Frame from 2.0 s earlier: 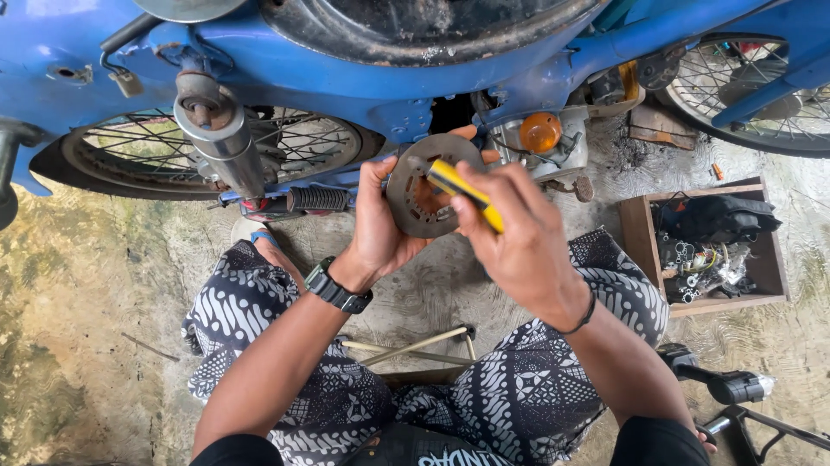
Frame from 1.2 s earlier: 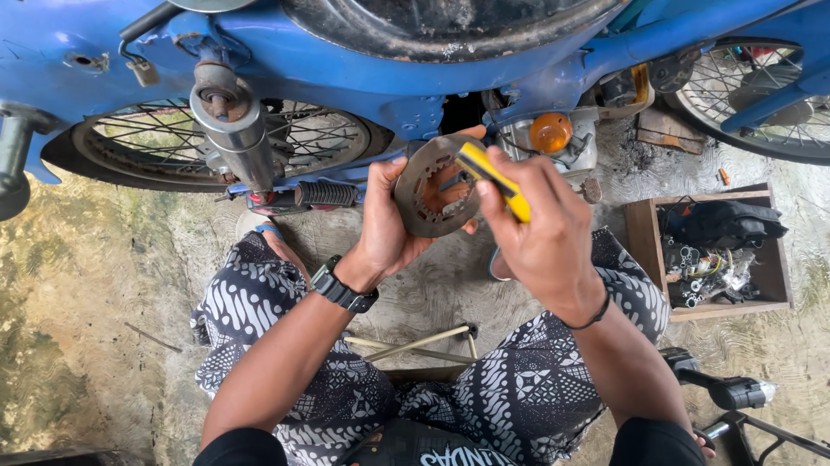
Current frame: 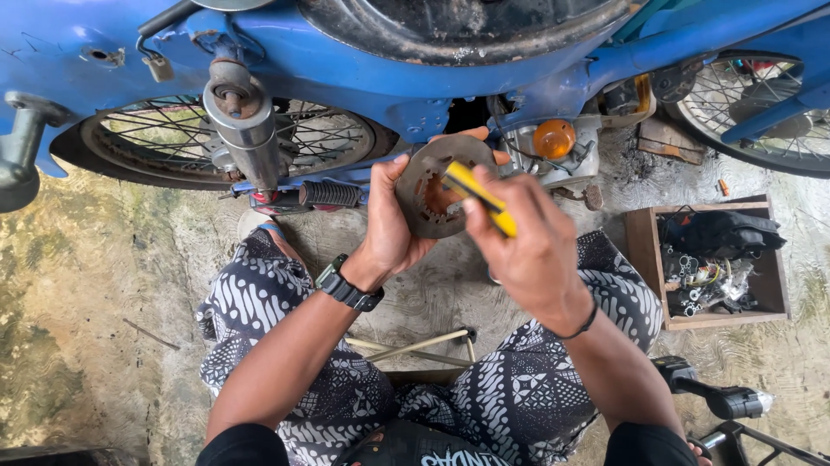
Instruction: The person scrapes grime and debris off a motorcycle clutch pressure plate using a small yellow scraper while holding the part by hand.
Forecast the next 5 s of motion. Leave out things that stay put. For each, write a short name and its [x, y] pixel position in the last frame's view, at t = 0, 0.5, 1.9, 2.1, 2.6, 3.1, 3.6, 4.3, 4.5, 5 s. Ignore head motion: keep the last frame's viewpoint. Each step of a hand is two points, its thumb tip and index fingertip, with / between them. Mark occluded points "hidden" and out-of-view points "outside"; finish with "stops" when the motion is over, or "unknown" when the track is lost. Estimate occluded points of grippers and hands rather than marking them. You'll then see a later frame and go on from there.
round metal clutch plate: [445, 186] [437, 188] [434, 186] [435, 186] [432, 185] [433, 188] stops
yellow utility knife scraper: [481, 197] [465, 207] [490, 179] [461, 203] [479, 188] [465, 201] [454, 212] [480, 198] [446, 223] [446, 221]
left hand: [405, 156]/[464, 140] [392, 151]/[461, 137] [392, 157]/[455, 124] [392, 159]/[455, 122] [391, 159]/[456, 123] [385, 161]/[455, 125] [361, 150]/[459, 129] [351, 141]/[465, 139] [350, 141]/[460, 136] [350, 140]/[459, 133]
right hand: [472, 204]/[478, 181] [456, 215]/[461, 190] [487, 183]/[493, 164] [449, 207]/[455, 184] [471, 194]/[479, 174] [457, 211]/[465, 190] [443, 220]/[450, 197] [474, 206]/[480, 183] [437, 232]/[443, 207] [436, 225]/[442, 202]

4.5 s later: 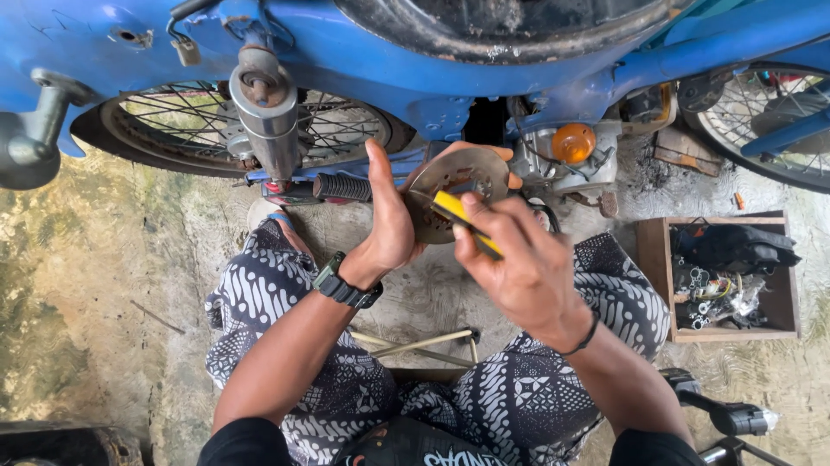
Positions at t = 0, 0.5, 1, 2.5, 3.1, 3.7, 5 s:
round metal clutch plate: [455, 195] [456, 193] [455, 192] [452, 196] [452, 194] [450, 192] [453, 173]
yellow utility knife scraper: [467, 223] [468, 220] [497, 197] [470, 221] [487, 207] [493, 202] [517, 166]
left hand: [378, 134]/[487, 134] [378, 134]/[487, 131] [381, 140]/[489, 135] [376, 143]/[481, 133] [380, 151]/[483, 140] [397, 149]/[490, 138] [402, 171]/[470, 109]
right hand: [457, 231]/[465, 206] [457, 224]/[465, 201] [487, 201]/[497, 177] [460, 225]/[465, 202] [484, 211]/[489, 190] [480, 206]/[492, 184] [490, 176]/[517, 147]

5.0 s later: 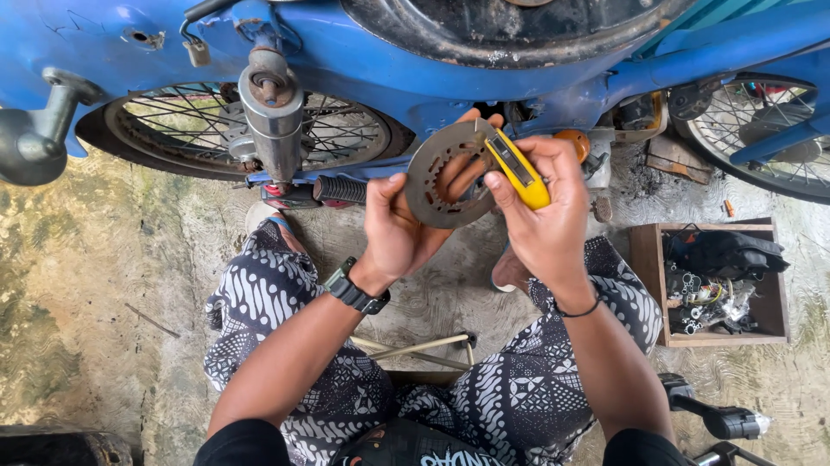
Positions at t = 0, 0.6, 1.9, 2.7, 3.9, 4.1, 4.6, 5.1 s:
round metal clutch plate: [455, 175] [455, 179] [451, 188] [454, 187] [458, 195] stops
yellow utility knife scraper: [516, 168] [511, 183] [501, 189] [483, 200] [493, 203] [484, 206] [474, 219] [512, 192]
left hand: [407, 171]/[471, 114] [409, 148]/[480, 134] [415, 162]/[477, 136] [409, 158]/[471, 132] [395, 154]/[486, 143] [387, 158]/[479, 146] [382, 166]/[480, 142] [395, 165]/[485, 147]
right hand: [490, 178]/[516, 151] [498, 185]/[507, 151] [499, 191]/[498, 168] [475, 204]/[476, 179] [485, 201]/[484, 179] [477, 210]/[475, 189] [463, 223]/[462, 200] [498, 191]/[507, 172]

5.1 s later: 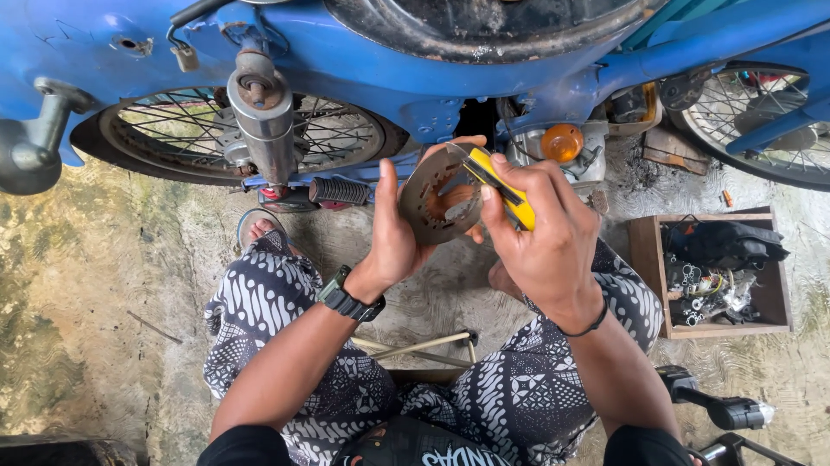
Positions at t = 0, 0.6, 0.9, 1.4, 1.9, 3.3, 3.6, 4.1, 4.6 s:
yellow utility knife scraper: [499, 186] [513, 169] [509, 171] [479, 195] [491, 188] [481, 201] [482, 204] [481, 205] [506, 185]
left hand: [383, 163]/[473, 142] [413, 159]/[470, 134] [413, 158]/[475, 135] [406, 159]/[469, 129] [411, 167]/[469, 138] [417, 172]/[470, 148] [420, 170]/[476, 150] [420, 173]/[475, 153] [423, 174]/[479, 158]
right hand: [486, 186]/[494, 166] [504, 165]/[497, 130] [490, 161]/[493, 149] [457, 187]/[469, 186] [465, 179]/[482, 180] [455, 194]/[471, 198] [454, 196]/[472, 199] [455, 197]/[470, 198] [480, 170]/[498, 177]

